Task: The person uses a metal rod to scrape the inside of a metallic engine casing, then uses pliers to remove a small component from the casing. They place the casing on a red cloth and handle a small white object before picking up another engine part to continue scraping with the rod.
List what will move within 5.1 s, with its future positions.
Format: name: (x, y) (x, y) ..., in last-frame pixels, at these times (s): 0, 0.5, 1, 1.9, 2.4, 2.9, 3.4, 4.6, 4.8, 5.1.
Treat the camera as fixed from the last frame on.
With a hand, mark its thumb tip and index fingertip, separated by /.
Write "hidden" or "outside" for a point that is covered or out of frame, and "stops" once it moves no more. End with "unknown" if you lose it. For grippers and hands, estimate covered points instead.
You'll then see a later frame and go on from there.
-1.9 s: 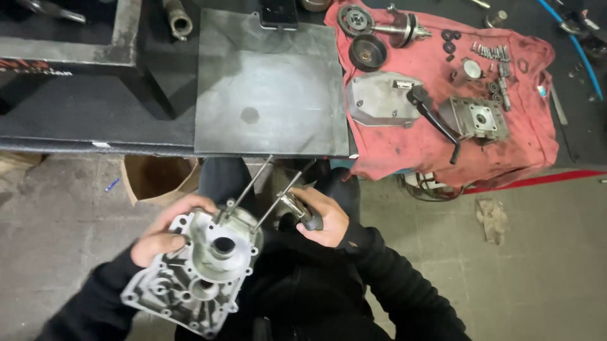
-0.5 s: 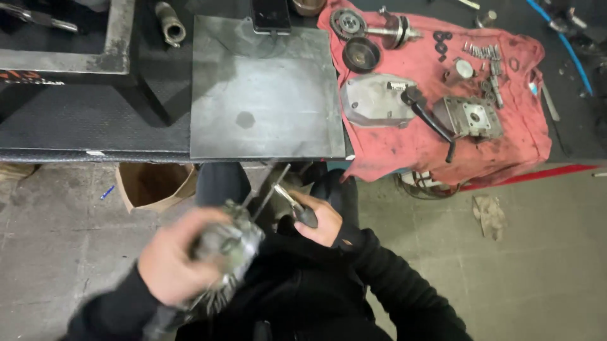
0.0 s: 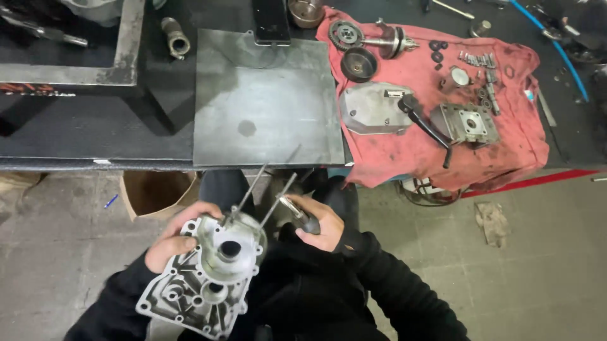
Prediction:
silver crankcase half with two long studs: (204, 275) (199, 280) (207, 276) (222, 259) (204, 272) (202, 283) (202, 286) (206, 278) (232, 248) (208, 269)
locking pliers with dark handle: (301, 215) (299, 219) (304, 218) (301, 213) (299, 218) (299, 226) (299, 230) (299, 224) (294, 215) (299, 224)
left hand: (194, 244)/(217, 218) (185, 255)/(212, 224) (198, 265)/(221, 232) (219, 265)/(231, 232) (208, 254)/(225, 228) (196, 258)/(212, 229) (190, 255)/(214, 232) (193, 244)/(217, 223) (229, 263)/(235, 231) (204, 266)/(223, 234)
right hand: (299, 233)/(291, 197) (299, 236)/(288, 198) (303, 237)/(294, 197) (302, 233)/(293, 196) (302, 235)/(291, 200) (301, 242)/(288, 206) (303, 242)/(289, 207) (302, 241)/(288, 202) (301, 237)/(290, 198) (303, 245)/(291, 204)

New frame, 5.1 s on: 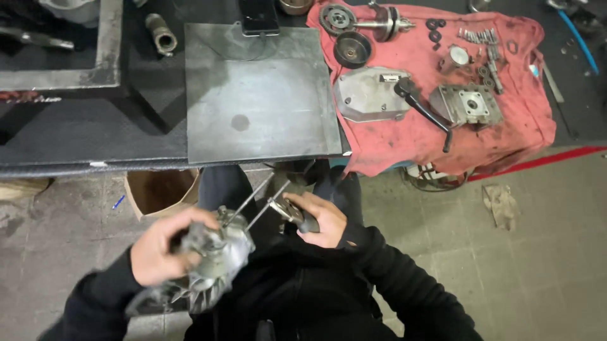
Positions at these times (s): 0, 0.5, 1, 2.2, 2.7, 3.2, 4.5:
silver crankcase half with two long studs: (204, 265) (220, 240) (201, 284) (229, 238) (198, 275) (226, 259) (293, 186)
locking pliers with dark handle: (295, 213) (288, 203) (296, 225) (287, 196) (294, 216) (287, 204) (338, 240)
left hand: (199, 262)/(216, 229) (229, 265)/(235, 230) (180, 251)/(213, 233) (235, 255)/(241, 219) (183, 260)/(204, 231) (218, 260)/(222, 229) (259, 166)/(265, 139)
right hand: (301, 234)/(285, 194) (294, 234)/(285, 192) (299, 234)/(282, 201) (289, 223)/(281, 182) (296, 232)/(283, 193) (290, 227)/(278, 189) (350, 263)/(345, 224)

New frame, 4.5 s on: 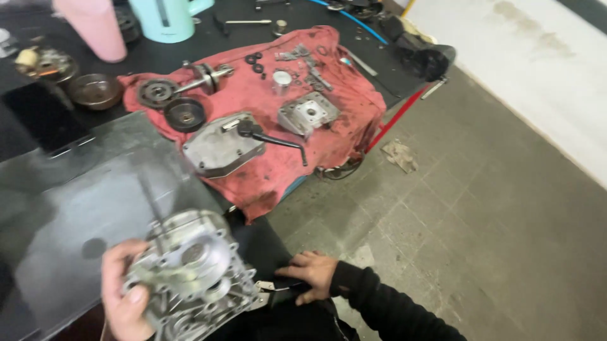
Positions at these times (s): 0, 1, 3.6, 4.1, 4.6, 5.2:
silver crankcase half with two long studs: (194, 279) (307, 264) (367, 85) (385, 82) stops
small white and teal wrapper: (346, 63) (346, 63) (346, 63) (330, 95) (306, 147) (183, 318)
left hand: (140, 289)/(141, 251) (265, 245)/(270, 206) unknown
right hand: (301, 303)/(278, 270) (344, 244)/(332, 210) (361, 60)/(365, 60) (347, 69)/(354, 59) (298, 141)/(295, 118) outside/(158, 337)

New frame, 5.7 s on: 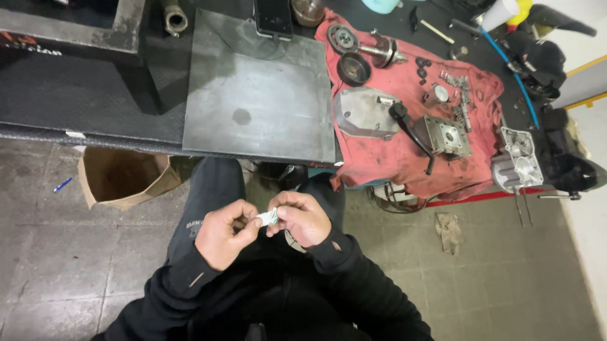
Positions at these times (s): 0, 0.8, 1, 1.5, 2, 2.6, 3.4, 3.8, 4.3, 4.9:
small white and teal wrapper: (268, 218) (256, 227) (249, 217) (248, 211) (262, 211) (257, 216) (262, 216) (263, 215) (258, 227) (257, 225)
left hand: (258, 222)/(256, 222) (246, 220)/(247, 214) (231, 218)/(236, 214) (241, 210)/(248, 206) (237, 216)/(243, 205) (249, 215)/(252, 214) (259, 225)/(257, 212) (258, 233)/(247, 222) (253, 224)/(252, 213) (253, 228)/(245, 218)
right hand: (280, 209)/(272, 210) (265, 211)/(265, 204) (260, 209)/(260, 199) (247, 223)/(247, 202) (266, 214)/(262, 201) (260, 223)/(258, 204) (266, 220)/(260, 211) (271, 216)/(263, 208) (263, 228)/(257, 224) (264, 226)/(255, 219)

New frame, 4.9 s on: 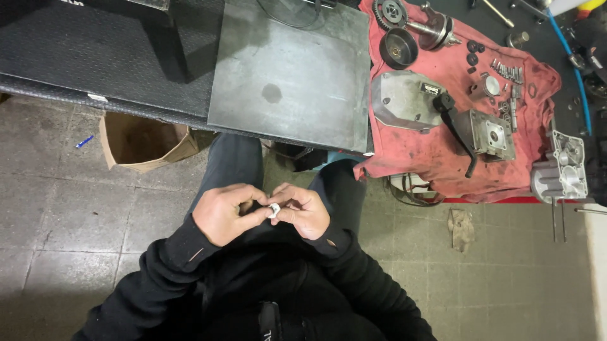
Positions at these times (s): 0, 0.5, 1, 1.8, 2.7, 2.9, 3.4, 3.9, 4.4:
small white and teal wrapper: (273, 210) (269, 206) (274, 199) (270, 199) (267, 193) (267, 194) (262, 193) (258, 192) (182, 173)
left hand: (270, 214)/(262, 203) (263, 202)/(260, 202) (259, 191)/(257, 194) (267, 205)/(271, 204) (258, 195)/(260, 197) (258, 193)/(264, 194) (262, 194)/(263, 194) (254, 193)/(259, 195) (180, 175)/(185, 166)
right hand: (280, 213)/(272, 204) (278, 205)/(275, 186) (280, 200)/(279, 188) (282, 197)/(278, 191) (279, 198)/(278, 183) (279, 198)/(277, 182) (274, 198)/(273, 191) (282, 190)/(279, 185) (355, 330)/(357, 310)

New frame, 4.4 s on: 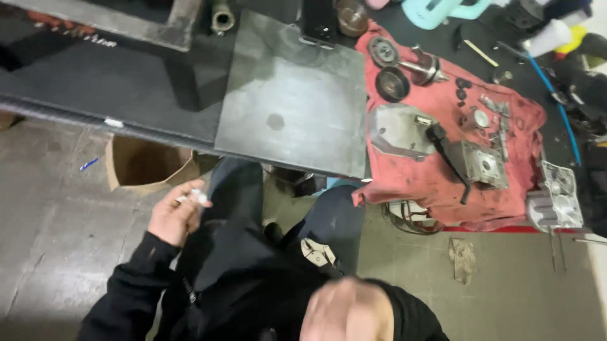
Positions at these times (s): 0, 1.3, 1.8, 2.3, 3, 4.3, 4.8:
locking pliers with dark handle: (324, 258) (329, 248) (332, 248) (335, 248) (334, 229) hidden (343, 234)
silver crankcase half with bearing and studs: hidden outside outside outside outside outside (84, 20)
left hand: (194, 199)/(200, 190) (139, 190)/(148, 196) unknown
right hand: outside/(365, 324) (334, 272)/(336, 245) (334, 270)/(340, 247) (338, 269)/(344, 246) (334, 243)/(341, 227) unknown

